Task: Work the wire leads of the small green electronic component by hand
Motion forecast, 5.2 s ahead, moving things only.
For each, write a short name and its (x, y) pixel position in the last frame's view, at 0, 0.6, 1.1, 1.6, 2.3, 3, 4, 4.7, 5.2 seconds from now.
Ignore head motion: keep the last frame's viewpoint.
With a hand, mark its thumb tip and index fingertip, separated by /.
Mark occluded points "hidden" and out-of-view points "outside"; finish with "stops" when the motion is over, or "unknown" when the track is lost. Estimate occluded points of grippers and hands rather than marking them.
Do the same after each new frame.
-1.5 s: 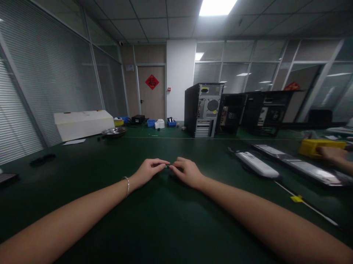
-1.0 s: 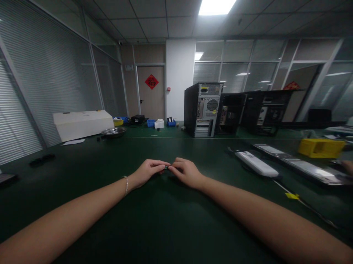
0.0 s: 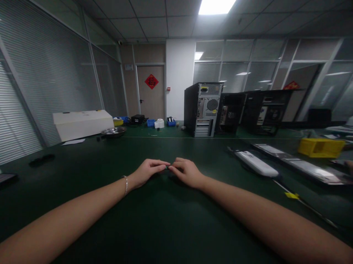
left hand: (166, 167)/(170, 164) (166, 164)/(170, 162) (166, 167)/(170, 159) (166, 167)/(164, 162) (166, 167)/(168, 162) (166, 165)/(167, 159) (168, 172)/(172, 175) (168, 183)/(167, 173) (166, 176)/(169, 166)
right hand: (171, 169)/(172, 173) (172, 166)/(173, 171) (172, 167)/(170, 170) (173, 166)/(171, 168) (172, 167)/(170, 169) (172, 166)/(169, 168) (172, 165)/(172, 168) (170, 179)/(170, 172) (171, 177)/(170, 169)

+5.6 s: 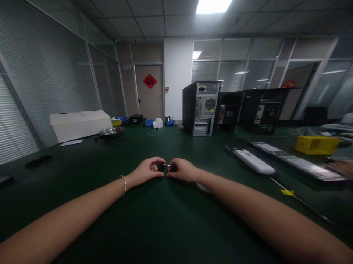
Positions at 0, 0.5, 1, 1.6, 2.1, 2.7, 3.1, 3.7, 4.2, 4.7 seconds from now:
small black plastic block: (164, 169) (166, 169) (173, 164) (174, 165) (173, 166) (172, 168) (172, 168) hidden hidden hidden
left hand: (164, 175)/(166, 163) (164, 175)/(167, 165) (165, 173)/(169, 162) (165, 173)/(168, 162) (166, 172)/(168, 162) (164, 171)/(167, 163) (165, 170)/(168, 164) (163, 168)/(166, 160) (164, 169)/(166, 163) (161, 164)/(166, 158)
right hand: (168, 177)/(169, 170) (169, 177)/(170, 172) (168, 169)/(168, 162) (168, 170)/(168, 163) (168, 170)/(168, 164) (166, 174)/(165, 165) (166, 172)/(166, 167) (168, 171)/(163, 164) (168, 173)/(163, 170) (169, 169)/(166, 160)

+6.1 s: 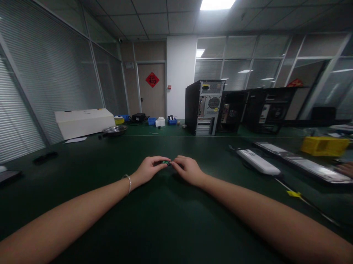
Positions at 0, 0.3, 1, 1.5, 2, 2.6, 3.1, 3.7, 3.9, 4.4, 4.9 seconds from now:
left hand: (167, 165)/(171, 161) (167, 165)/(172, 161) (168, 165)/(172, 161) (165, 167)/(169, 162) (165, 164)/(169, 156) (167, 163)/(172, 159) (167, 164)/(172, 160) (167, 165)/(171, 163) (168, 169)/(170, 169) (167, 167)/(170, 168) (170, 179)/(168, 170)
right hand: (173, 164)/(174, 169) (172, 164)/(174, 169) (172, 164)/(174, 169) (173, 164)/(174, 169) (172, 165)/(172, 169) (173, 164)/(174, 168) (172, 164)/(172, 168) (174, 161)/(174, 166) (174, 161)/(175, 166) (173, 167)/(172, 168) (174, 174)/(170, 169)

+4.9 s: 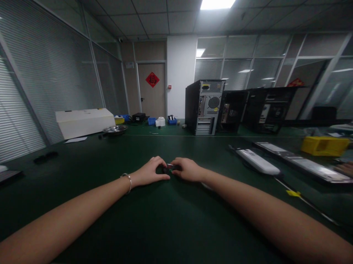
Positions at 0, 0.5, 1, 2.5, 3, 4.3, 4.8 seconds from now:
small black plastic block: (167, 171) (168, 168) (169, 168) (177, 162) (176, 163) (176, 163) hidden
left hand: (169, 179)/(168, 169) (167, 174)/(171, 163) (169, 175)/(172, 164) (166, 170)/(170, 159) (169, 171)/(171, 160) (167, 163)/(171, 157) (166, 161)/(170, 156)
right hand: (174, 174)/(170, 168) (174, 175)/(172, 167) (175, 178)/(173, 172) (172, 166)/(172, 160) (170, 168)/(171, 162) (171, 165)/(171, 160) (172, 163)/(173, 167)

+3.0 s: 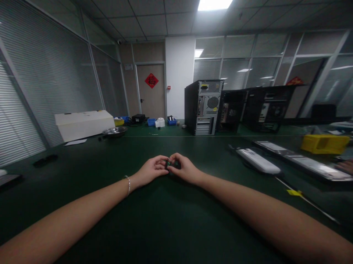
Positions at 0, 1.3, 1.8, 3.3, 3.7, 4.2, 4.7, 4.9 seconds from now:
left hand: (168, 172)/(171, 161) (167, 164)/(171, 158) (166, 162)/(170, 157) (166, 167)/(171, 161) (166, 167)/(171, 161) (166, 166)/(170, 161) (165, 162)/(169, 156) (166, 163)/(170, 158)
right hand: (169, 169)/(170, 163) (170, 166)/(170, 161) (171, 164)/(172, 168) (171, 165)/(172, 170) (171, 165)/(172, 170) (171, 165)/(172, 170) stops

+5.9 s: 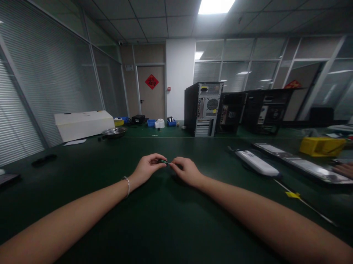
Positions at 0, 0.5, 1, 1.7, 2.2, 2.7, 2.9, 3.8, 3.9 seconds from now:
small black plastic block: hidden hidden hidden hidden (165, 170) (165, 169) (173, 163) (176, 163) (176, 163)
left hand: (166, 166)/(167, 161) (166, 167)/(168, 162) (166, 167)/(169, 166) (166, 170)/(171, 170) (167, 176)/(165, 169) (167, 178)/(169, 168) (167, 172)/(169, 161) (168, 170)/(169, 159) (168, 170)/(169, 158)
right hand: (172, 165)/(172, 169) (171, 166)/(172, 170) (172, 163)/(172, 167) (172, 166)/(171, 168) (169, 172)/(168, 167) (170, 173)/(170, 167) (170, 167)/(170, 161) stops

